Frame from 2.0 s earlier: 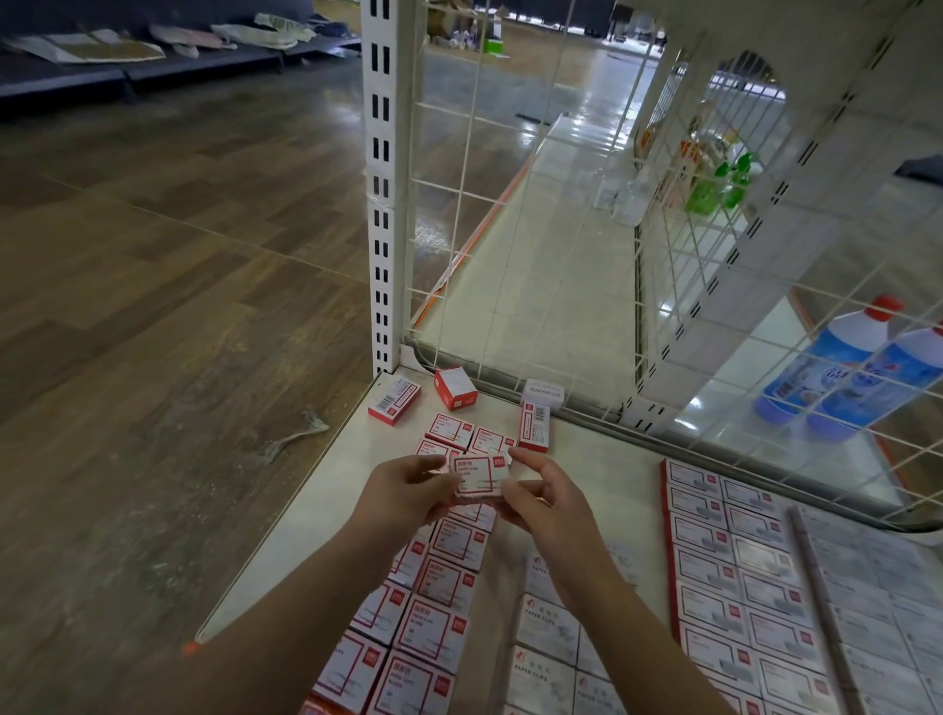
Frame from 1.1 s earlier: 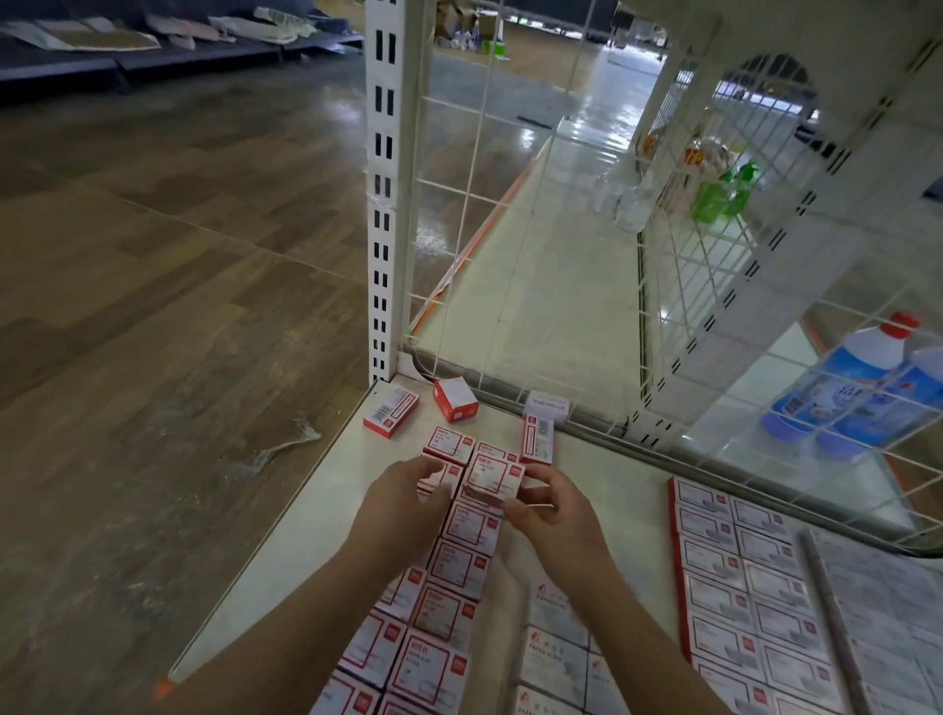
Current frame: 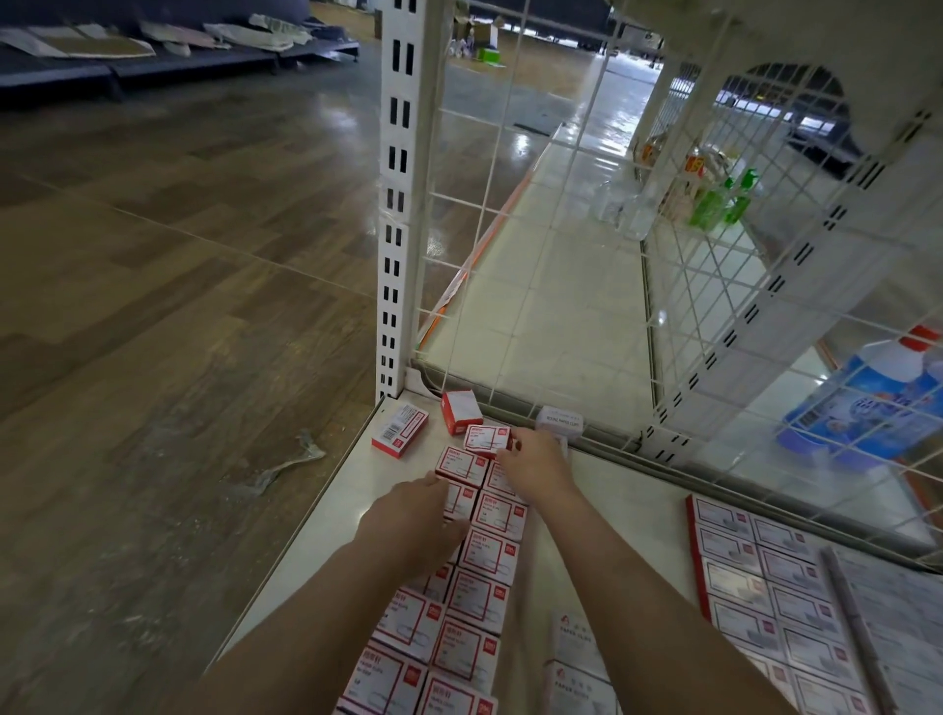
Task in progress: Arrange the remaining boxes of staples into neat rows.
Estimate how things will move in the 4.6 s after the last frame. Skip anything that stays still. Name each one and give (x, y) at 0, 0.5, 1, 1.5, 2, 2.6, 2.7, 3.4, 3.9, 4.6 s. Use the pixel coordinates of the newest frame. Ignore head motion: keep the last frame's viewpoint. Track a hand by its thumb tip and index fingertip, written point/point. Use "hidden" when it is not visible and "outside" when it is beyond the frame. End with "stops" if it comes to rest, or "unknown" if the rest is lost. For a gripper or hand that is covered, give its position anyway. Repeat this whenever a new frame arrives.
left hand: (476, 509)/(462, 477) (474, 506)/(459, 461) stops
right hand: (500, 442)/(497, 441) (482, 453)/(480, 451) (481, 460)/(473, 449) (487, 440)/(483, 426) (485, 443)/(492, 428) (482, 437)/(480, 421) (487, 436)/(487, 422) (487, 447)/(499, 424) (488, 446)/(497, 425) (497, 433)/(500, 423)

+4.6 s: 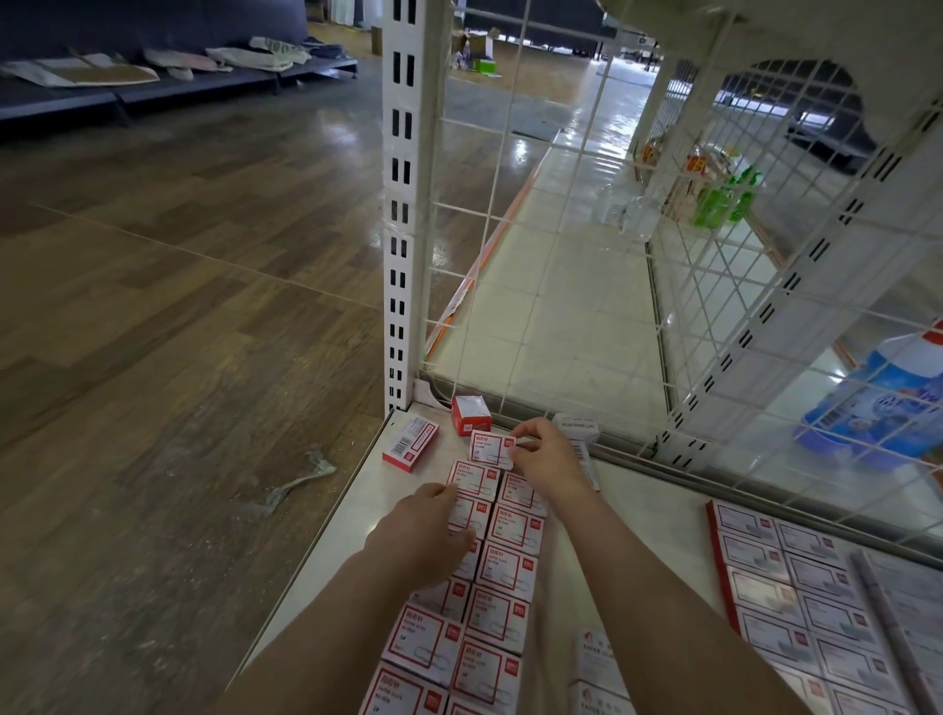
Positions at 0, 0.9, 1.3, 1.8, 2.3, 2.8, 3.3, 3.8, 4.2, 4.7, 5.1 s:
small red and white staple box: (492, 450) (528, 459) stops
flat red and white staple box: (585, 464) hidden hidden (585, 471) (616, 484) (647, 530) (658, 546) (645, 646) (655, 665) (663, 662) (654, 650)
left hand: (481, 524)/(466, 471) (483, 521)/(463, 471) (487, 522)/(462, 470) (487, 513)/(475, 486) (507, 534)/(489, 502) (524, 547)/(504, 515) (515, 536)/(494, 511) (524, 537)/(525, 556) (531, 533)/(533, 562) (521, 562)/(529, 564) (524, 566)/(533, 544)
right hand: (509, 443)/(512, 433) (546, 461)/(535, 438) (543, 454)/(529, 442) (565, 464)/(560, 474) (584, 504)/(580, 482) (591, 535)/(618, 519) (612, 545)/(627, 509) (567, 602)/(568, 543) (589, 582)/(580, 573) (581, 578)/(592, 572) (575, 601)/(581, 543)

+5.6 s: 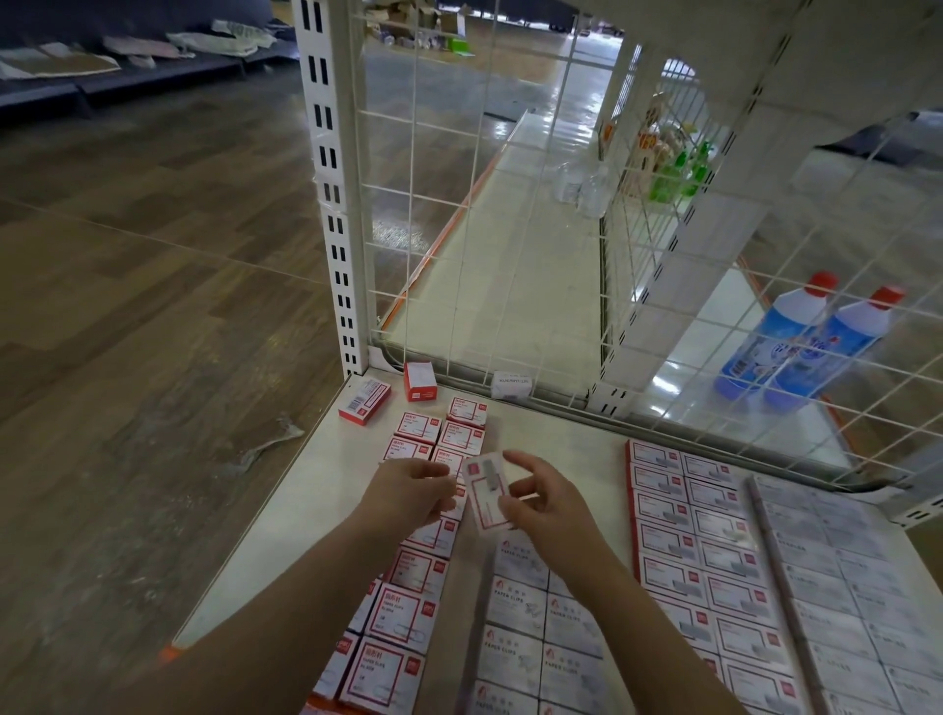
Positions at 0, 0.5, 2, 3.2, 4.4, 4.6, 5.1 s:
flat red and white staple box: (488, 491) (507, 486) (562, 503) (699, 711) outside outside hidden
left hand: (455, 483)/(458, 477) (475, 510)/(482, 514) (503, 499)/(509, 481) (688, 712)/(686, 653) (619, 605)/(611, 570) (527, 537)/(515, 514) (389, 471)/(382, 453)
right hand: (496, 492)/(494, 446) (520, 462)/(530, 458) (587, 536)/(590, 490) outside/(726, 695) (683, 654)/(679, 601) (625, 591)/(613, 550) (510, 480)/(502, 458)

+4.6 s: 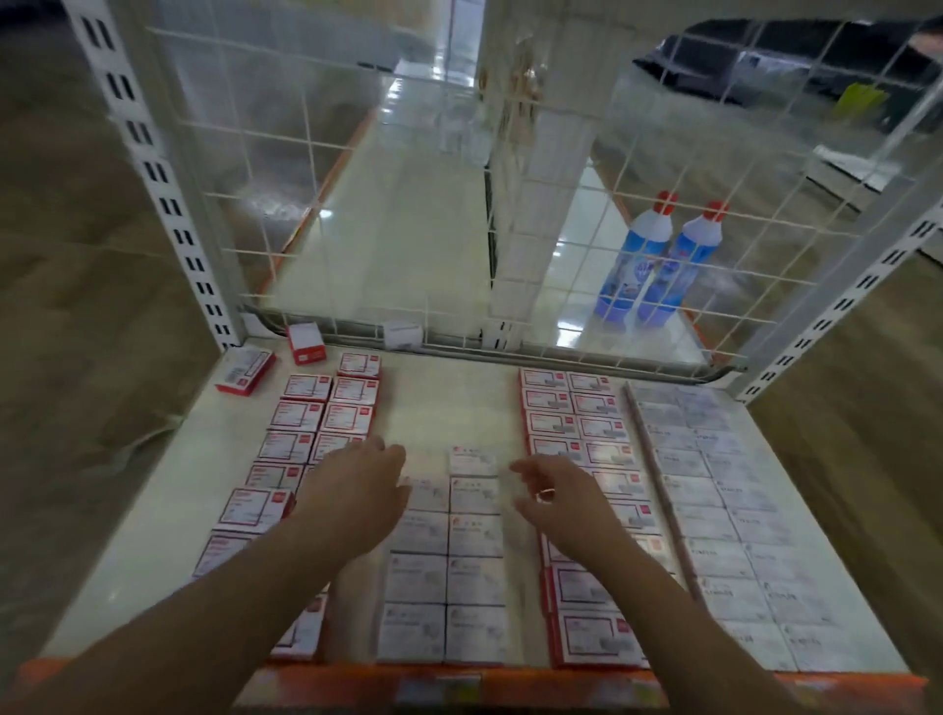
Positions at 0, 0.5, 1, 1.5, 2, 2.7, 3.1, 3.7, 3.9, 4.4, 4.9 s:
flat red and white staple box: (245, 369) (245, 369) (245, 369) (243, 370) (263, 366) (327, 432) (366, 472) (344, 459) (343, 469) (362, 470) (366, 447)
left hand: (419, 466)/(410, 449) (272, 432)/(267, 417) (197, 447)/(203, 455) (205, 446)/(201, 440) (195, 456)/(191, 430) (314, 432)/(317, 458) (347, 468)/(357, 468) (310, 460)/(317, 460) (308, 472)/(313, 454) (333, 458)/(335, 445) (334, 466)/(343, 448)
right hand: (517, 496)/(505, 463) (405, 421)/(396, 402) (296, 387)/(300, 358) (229, 387)/(242, 351) (246, 384)/(265, 332) (316, 460)/(327, 370) (366, 426)/(349, 427) (361, 467)/(343, 451) (379, 455)/(354, 444) (365, 444)/(368, 429) (387, 453)/(375, 414)

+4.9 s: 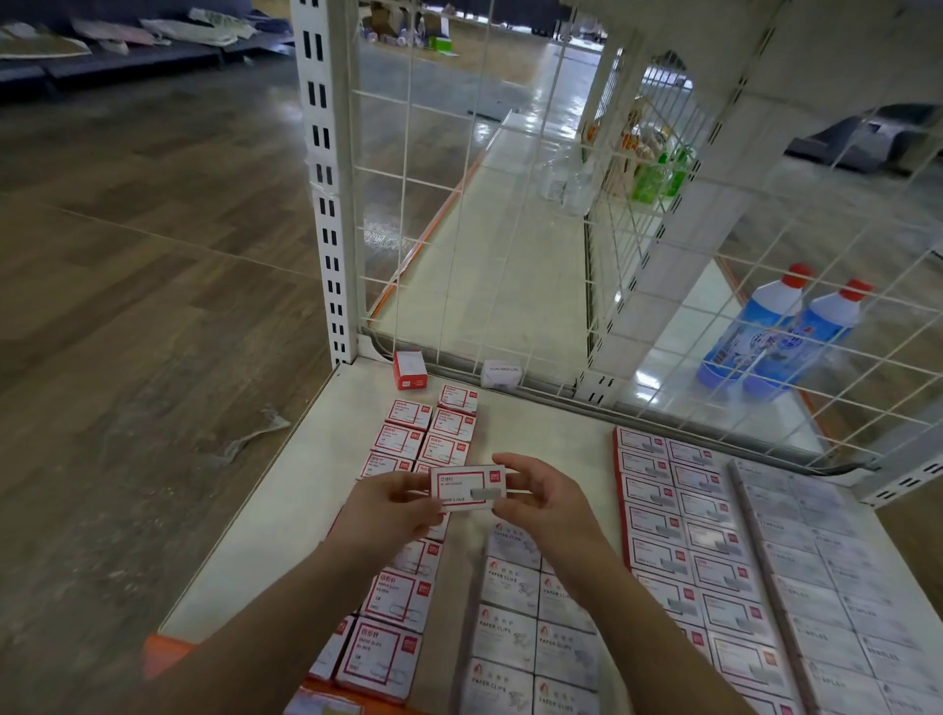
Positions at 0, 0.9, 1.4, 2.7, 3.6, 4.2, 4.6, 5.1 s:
flat red and white staple box: (469, 486) (579, 521) (713, 614) outside outside outside stops
left hand: (440, 502)/(450, 484) (519, 523)/(516, 493) (640, 610)/(644, 562) outside/(738, 644) outside/(733, 642) stops
right hand: (492, 498)/(485, 455) (603, 553)/(598, 501) (750, 655)/(735, 595) outside outside outside outside outside

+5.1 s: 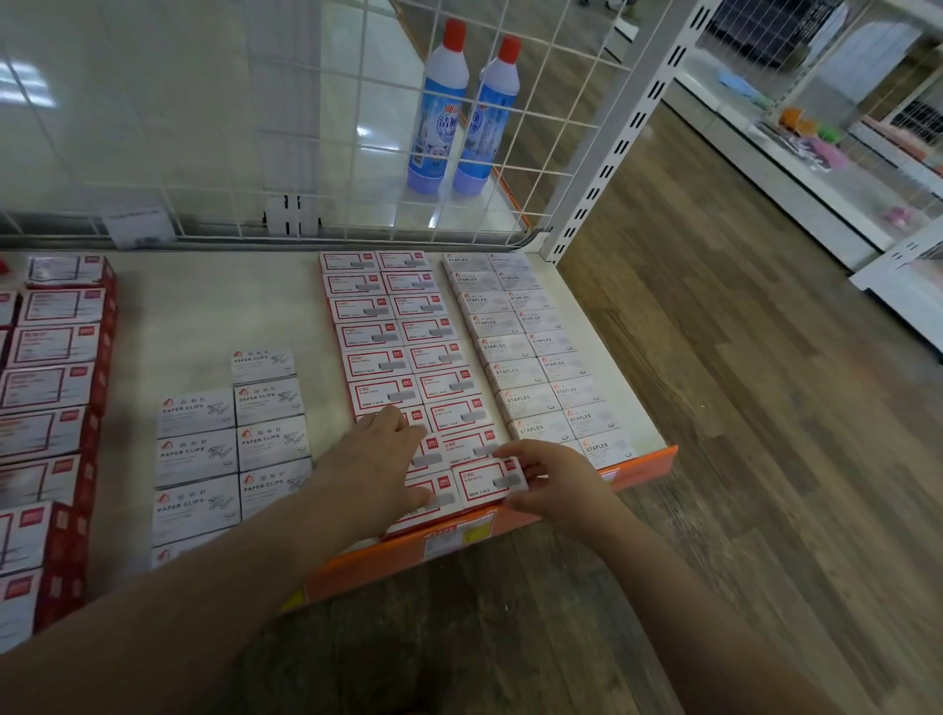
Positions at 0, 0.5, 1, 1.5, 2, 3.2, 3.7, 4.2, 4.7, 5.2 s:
white paper clip box: (140, 226) (140, 226) (140, 226) (140, 226) (140, 226) (136, 239) (155, 248) (157, 289) (142, 351) (189, 349)
left hand: (449, 482)/(437, 407) (448, 482)/(436, 408) (434, 460)/(423, 399) (211, 394)/(204, 358) outside outside outside (8, 354)/(24, 339) (83, 361)/(87, 338) (97, 363)/(115, 340)
right hand: (499, 494)/(489, 452) (499, 489)/(484, 443) (508, 490)/(495, 424) (403, 396)/(396, 370) (210, 310)/(193, 297) (154, 237)/(142, 222) (158, 263)/(158, 236) (144, 304)/(153, 257) (151, 381)/(117, 318) (198, 374)/(176, 317)

